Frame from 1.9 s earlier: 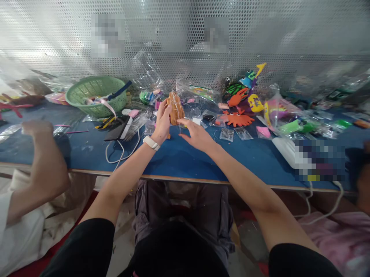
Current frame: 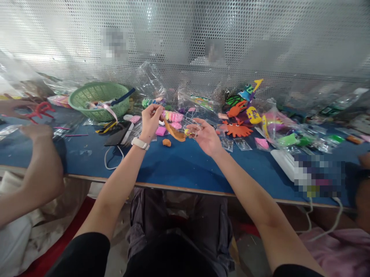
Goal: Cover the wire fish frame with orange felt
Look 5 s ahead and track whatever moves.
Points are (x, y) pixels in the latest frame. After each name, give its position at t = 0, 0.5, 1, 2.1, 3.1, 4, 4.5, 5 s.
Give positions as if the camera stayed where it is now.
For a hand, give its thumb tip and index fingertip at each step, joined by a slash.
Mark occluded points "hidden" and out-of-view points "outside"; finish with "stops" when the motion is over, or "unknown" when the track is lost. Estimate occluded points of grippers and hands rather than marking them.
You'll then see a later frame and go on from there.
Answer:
wire fish frame with orange sheet: (178, 130) (189, 127) (193, 128) (200, 145) (200, 143) (195, 140) stops
left hand: (164, 106)/(164, 110) (169, 116)/(174, 113) (176, 123)/(176, 123) (195, 156)/(194, 150) (195, 138)/(198, 136) (188, 132)/(191, 130) (188, 136)/(192, 132) (187, 138)/(191, 127)
right hand: (194, 132)/(193, 121) (210, 118)/(204, 118) (207, 119)/(205, 119) (208, 125)/(205, 125) (201, 135)/(202, 133) (201, 132)/(202, 138) (196, 141)/(203, 142) (197, 142)/(203, 141)

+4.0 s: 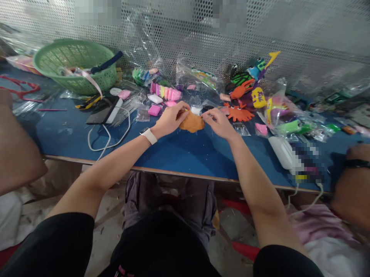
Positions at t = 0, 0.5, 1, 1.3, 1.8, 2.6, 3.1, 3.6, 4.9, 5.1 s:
left hand: (185, 113)/(189, 111) (185, 117)/(190, 113) (184, 120)/(188, 107) (184, 120)/(187, 112) (186, 130)/(189, 113) (184, 125)/(188, 117) (185, 124)/(188, 115) (183, 109)/(184, 108) (174, 118)/(174, 117) (175, 121)/(175, 119)
right hand: (199, 113)/(201, 120) (194, 123)/(201, 124) (195, 124)/(200, 124) (195, 124)/(201, 123) (197, 123)/(199, 118) (195, 132)/(197, 116) (196, 127)/(198, 115) (199, 115)/(201, 109) (193, 121)/(198, 116) (193, 121)/(197, 117)

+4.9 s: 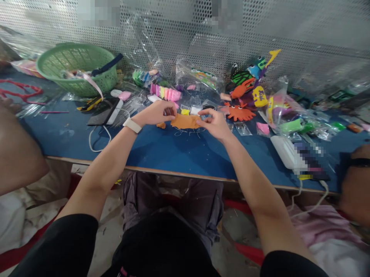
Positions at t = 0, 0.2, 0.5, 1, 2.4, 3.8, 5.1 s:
left hand: (174, 118)/(174, 117) (175, 121)/(175, 119) (175, 126)/(178, 112) (176, 126)/(179, 116) (187, 131)/(189, 117) (180, 128)/(182, 118) (177, 116)/(174, 120)
right hand: (193, 121)/(198, 116) (193, 122)/(198, 117) (190, 126)/(190, 113) (186, 127)/(183, 114) (188, 131)/(185, 116) (193, 128)/(189, 119) (191, 131)/(189, 120)

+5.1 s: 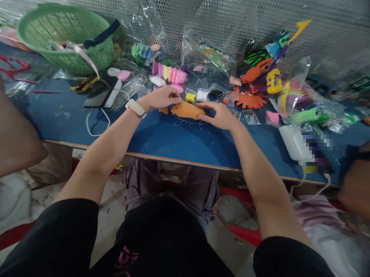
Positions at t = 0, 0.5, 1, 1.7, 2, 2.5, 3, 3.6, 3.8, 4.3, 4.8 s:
wire fish frame with orange sheet: (188, 112) (191, 115) (194, 109) (195, 110) (196, 111) (197, 109) (197, 112) (196, 111) (195, 111) (199, 108) (203, 114)
left hand: (181, 101)/(178, 105) (188, 111)/(173, 111) (193, 107)/(192, 93) (196, 106)/(192, 101) (193, 106)/(193, 104) (193, 105)/(194, 100) (195, 102)/(192, 103) (194, 100)/(192, 97) (195, 101)/(192, 96) (195, 111)/(195, 96) (196, 114)/(196, 103)
right hand: (196, 118)/(194, 106) (195, 124)/(192, 109) (199, 115)/(200, 107) (204, 109)/(205, 106) (205, 106)/(207, 105) (203, 102)/(206, 102) (202, 103)/(205, 103) (202, 104)/(204, 102) (202, 102)/(204, 101) (203, 100)/(204, 99) (203, 104)/(203, 107)

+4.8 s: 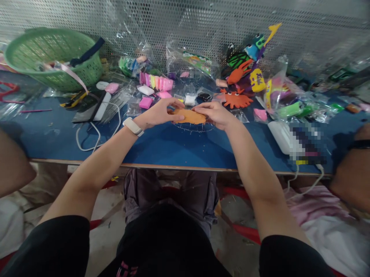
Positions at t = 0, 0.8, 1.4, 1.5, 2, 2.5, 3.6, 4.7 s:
left hand: (184, 119)/(184, 109) (177, 130)/(185, 114) (178, 126)/(184, 109) (179, 124)/(184, 105) (183, 124)/(185, 104) (183, 124)/(186, 108) (183, 109)/(184, 107) (179, 111)/(182, 109)
right hand: (190, 109)/(192, 111) (190, 128)/(187, 112) (187, 123)/(185, 110) (187, 125)/(185, 107) (188, 129)/(184, 106) (189, 128)/(183, 107) (189, 127)/(184, 107) (188, 118)/(183, 110)

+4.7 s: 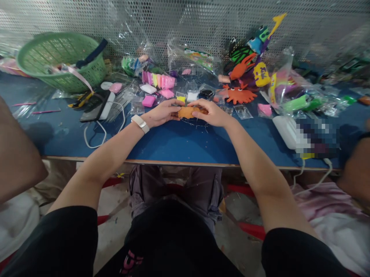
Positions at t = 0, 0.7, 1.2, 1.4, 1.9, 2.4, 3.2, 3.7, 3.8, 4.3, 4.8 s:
wire fish frame with orange sheet: (189, 114) (190, 114) (189, 114) (188, 115) (193, 115) (197, 116) (195, 116) (192, 115) stops
small orange clay lump: (155, 114) (155, 114) (155, 114) (155, 114) (155, 114) (155, 114) (155, 114) (177, 99) (182, 103) (191, 107) (194, 90)
left hand: (181, 108)/(185, 106) (183, 108)/(182, 107) (179, 108)/(182, 107) (180, 106)/(182, 107) (185, 106)/(182, 107) (194, 118)/(196, 109) (162, 107)/(165, 105) (180, 104)/(180, 95) (186, 107)/(188, 92) (191, 109)/(192, 107) (172, 88)/(174, 94)
right hand: (190, 114)/(185, 107) (190, 114)/(184, 107) (189, 116)/(181, 107) (189, 115)/(180, 106) (200, 100)/(190, 99) (198, 119)/(194, 110) (197, 112)/(196, 106) (190, 114)/(189, 89) (183, 119)/(180, 96) (187, 109)/(183, 105) (217, 82)/(202, 82)

